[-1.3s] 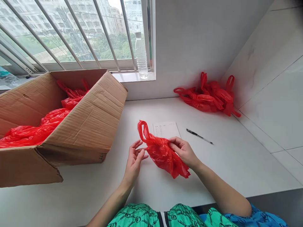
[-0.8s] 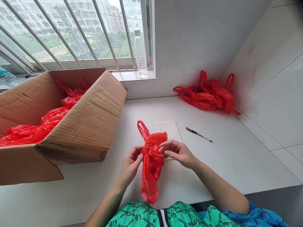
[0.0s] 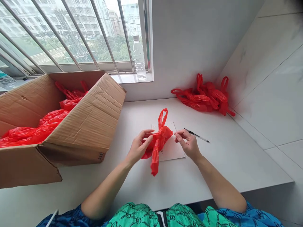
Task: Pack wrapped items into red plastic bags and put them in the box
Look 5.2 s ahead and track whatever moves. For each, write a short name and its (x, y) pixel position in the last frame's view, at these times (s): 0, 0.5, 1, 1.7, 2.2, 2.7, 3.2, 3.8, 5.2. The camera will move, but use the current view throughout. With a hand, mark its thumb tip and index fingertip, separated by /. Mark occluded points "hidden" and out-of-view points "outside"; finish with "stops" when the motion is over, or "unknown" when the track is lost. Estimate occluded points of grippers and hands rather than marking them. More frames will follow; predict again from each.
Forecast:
red plastic bag: (158, 141) (158, 144) (166, 148) (155, 142) (160, 144) (164, 145) (161, 148) (167, 147) (169, 151)
left hand: (151, 135)/(153, 132) (155, 143)/(157, 143) (154, 141)/(156, 138) (139, 135)/(142, 135) (155, 145)/(159, 142) (151, 145)/(155, 138) (136, 148)/(133, 158) (159, 156)/(153, 162) (163, 153)/(159, 147)
right hand: (177, 135)/(175, 137) (162, 145)/(161, 135) (170, 139)/(170, 141) (182, 136)/(183, 140) (166, 144)/(164, 143) (176, 139)/(177, 139) (179, 145)/(176, 146) (172, 163)/(170, 150) (161, 146)/(161, 149)

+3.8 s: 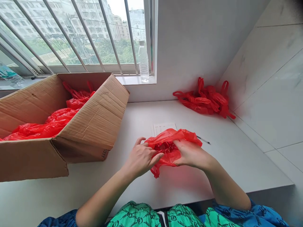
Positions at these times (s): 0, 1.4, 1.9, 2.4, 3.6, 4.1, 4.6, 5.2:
red and white wrapped snack: hidden (168, 139) (164, 146) (163, 148) (161, 149) (162, 148) (164, 147) (161, 146)
left hand: (162, 154)/(156, 160) (166, 152)/(162, 146) (160, 144)/(159, 151) (159, 147)/(156, 150) (155, 149)/(154, 148) (159, 151)/(160, 152) (160, 145)/(163, 145) (162, 149)/(163, 139)
right hand: (174, 162)/(172, 149) (164, 144)/(163, 148) (166, 137)/(170, 148) (166, 144)/(169, 146) unknown

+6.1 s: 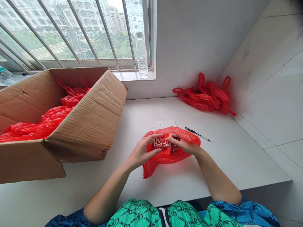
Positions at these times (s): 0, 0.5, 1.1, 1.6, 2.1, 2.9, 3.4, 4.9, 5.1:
red plastic bag: (170, 148) (171, 148) (171, 148) (170, 142) (169, 141) (170, 139) (169, 140) (163, 138) (163, 142)
left hand: (161, 149)/(163, 137) (160, 149)/(163, 137) (160, 150)/(163, 139) (157, 145)/(158, 134) (154, 141)/(154, 138) (159, 143)/(158, 139) (154, 141)/(155, 146) (140, 109)/(138, 97) (158, 117)/(162, 108)
right hand: (168, 138)/(173, 144) (168, 138)/(176, 144) (169, 139)/(171, 146) (170, 135)/(168, 133) unknown

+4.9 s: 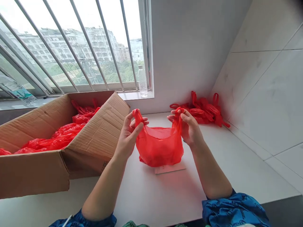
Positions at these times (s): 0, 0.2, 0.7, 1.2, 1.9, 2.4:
red plastic bag: (160, 147) (160, 151) (158, 150) (159, 152) (161, 156) (161, 165)
left hand: (141, 123)/(140, 114) (155, 129)/(159, 122) (155, 132)/(153, 127) (154, 128)/(162, 131) (149, 145)/(147, 137) (163, 162)/(161, 148)
right hand: (181, 115)/(178, 113) (160, 132)/(160, 120) (162, 125)/(158, 124) (161, 134)/(160, 134) (175, 163)/(173, 141) (161, 169)/(160, 147)

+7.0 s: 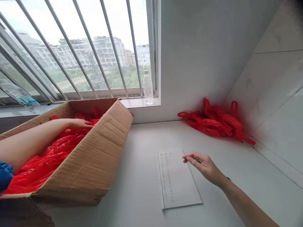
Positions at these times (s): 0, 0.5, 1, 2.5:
red plastic bag: (201, 123) (203, 121) (197, 126) (177, 196)
open cardboard box: (64, 158) (60, 164) (55, 171) (55, 171)
right hand: (188, 157)/(183, 160) (199, 127)/(198, 124) (204, 126)/(201, 120) (180, 187)/(180, 182)

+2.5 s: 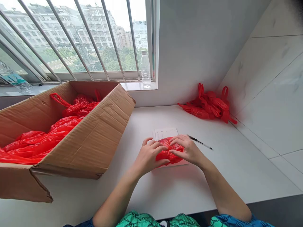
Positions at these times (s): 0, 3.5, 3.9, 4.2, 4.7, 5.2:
red plastic bag: (169, 150) (176, 147) stops
left hand: (169, 161)/(169, 151) (166, 159)/(164, 162) (166, 157)/(167, 157) (166, 151)/(165, 153) (166, 151)/(163, 158) (166, 153)/(162, 159)

